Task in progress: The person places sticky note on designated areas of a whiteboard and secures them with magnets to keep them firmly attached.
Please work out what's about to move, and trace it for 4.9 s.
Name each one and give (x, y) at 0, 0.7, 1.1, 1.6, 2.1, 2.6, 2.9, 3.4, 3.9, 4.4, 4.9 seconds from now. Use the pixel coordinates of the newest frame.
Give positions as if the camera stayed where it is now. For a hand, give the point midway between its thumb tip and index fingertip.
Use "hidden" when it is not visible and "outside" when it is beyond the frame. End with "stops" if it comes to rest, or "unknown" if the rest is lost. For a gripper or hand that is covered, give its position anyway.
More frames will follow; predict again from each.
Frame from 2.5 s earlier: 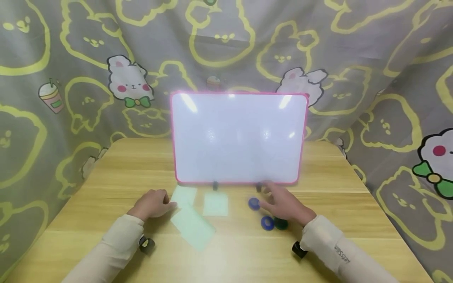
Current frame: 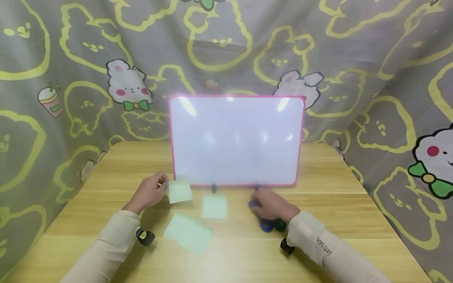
pale green sticky note: (180, 191) (179, 184) (180, 180) (182, 176) (184, 169) (183, 168) (187, 163) (187, 157) (185, 150) (188, 145) (191, 140)
round blue magnet: (252, 204) (254, 199) (254, 198) (255, 197) (252, 192) (246, 177) (243, 171) (239, 163) (235, 155) (229, 144) (218, 136)
left hand: (166, 185) (165, 177) (165, 176) (166, 172) (168, 167) (172, 160) (172, 156) (176, 149) (174, 147) (178, 142) (181, 136)
right hand: (253, 210) (254, 202) (254, 200) (257, 200) (253, 194) (247, 179) (243, 172) (239, 164) (235, 155) (228, 146) (218, 136)

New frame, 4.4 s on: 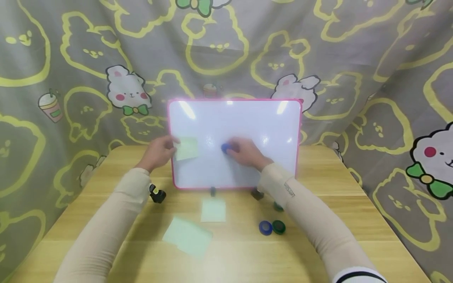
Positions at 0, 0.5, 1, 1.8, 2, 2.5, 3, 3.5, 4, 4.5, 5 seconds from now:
pale green sticky note: (186, 149) (189, 143) (191, 140) (191, 136) (191, 135) (192, 132) (190, 128) stops
round blue magnet: (226, 147) (216, 139) (206, 135) (197, 130) (195, 129) (192, 121) (191, 117) (192, 115) stops
left hand: (176, 146) (179, 139) (181, 136) (182, 132) (182, 131) (183, 127) (180, 122) stops
right hand: (226, 148) (216, 139) (206, 135) (200, 131) (199, 130) (195, 122) (193, 117) (195, 115) stops

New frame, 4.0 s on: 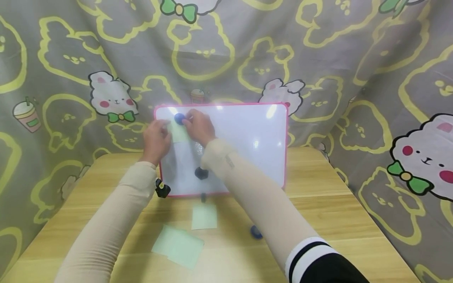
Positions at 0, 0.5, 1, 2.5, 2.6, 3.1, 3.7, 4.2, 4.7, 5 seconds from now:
left hand: (167, 127) (167, 126) (168, 127) (177, 140) (178, 142) (180, 162) (170, 190) (174, 207) (174, 223) (170, 238)
right hand: (184, 119) (185, 119) (186, 121) (213, 135) (215, 137) (237, 153) (258, 183) (257, 203) (253, 222) (253, 231)

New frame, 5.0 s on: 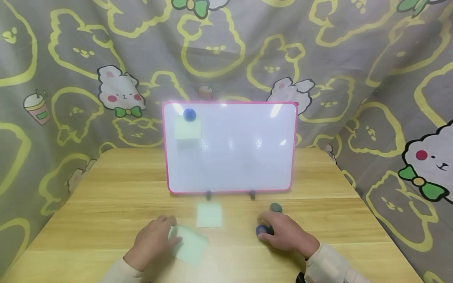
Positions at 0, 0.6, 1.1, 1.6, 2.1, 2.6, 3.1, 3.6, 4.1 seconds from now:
pale green sticky note: (176, 237) (179, 242) (181, 241) (181, 237) (182, 234) (183, 234) (184, 236) (189, 240) (190, 231)
pale green sticky note: (192, 248) (192, 249) (192, 251) (191, 250) (189, 249) (186, 248) (185, 248) (230, 245) (230, 245)
left hand: (176, 235) (172, 242) (175, 245) (175, 242) (175, 241) (174, 241) (174, 239) (175, 234) (177, 221)

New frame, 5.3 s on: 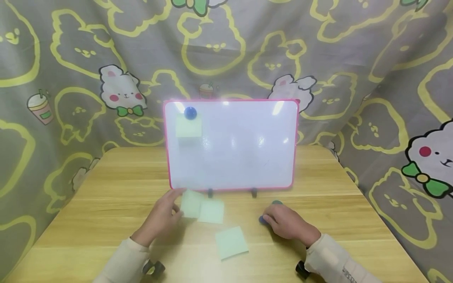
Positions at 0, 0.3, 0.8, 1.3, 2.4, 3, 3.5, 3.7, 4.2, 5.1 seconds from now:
pale green sticky note: (192, 204) (192, 195) (193, 184) (196, 177) (209, 163) (220, 156) (230, 149) (231, 145) (233, 139) (233, 131)
round blue magnet: (263, 220) (263, 216) (263, 210) (264, 208) (260, 188) (254, 170) (248, 155) (247, 150) (244, 138) (237, 123)
left hand: (182, 202) (181, 194) (182, 184) (185, 177) (199, 162) (210, 155) (219, 146) (222, 143) (224, 135) (226, 125)
right hand: (268, 223) (267, 219) (264, 212) (265, 209) (264, 190) (259, 172) (254, 157) (252, 151) (249, 139) (240, 123)

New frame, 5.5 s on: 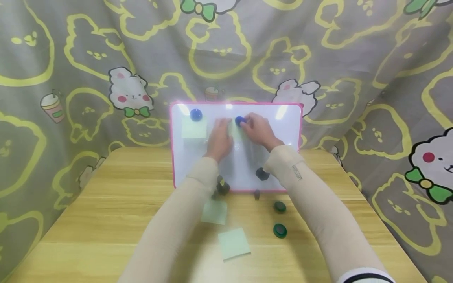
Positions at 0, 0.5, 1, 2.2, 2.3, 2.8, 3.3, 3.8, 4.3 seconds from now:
right hand: (243, 121) (243, 116) (243, 115) (243, 112) (244, 112) (243, 113) (247, 114) (252, 119) (258, 128)

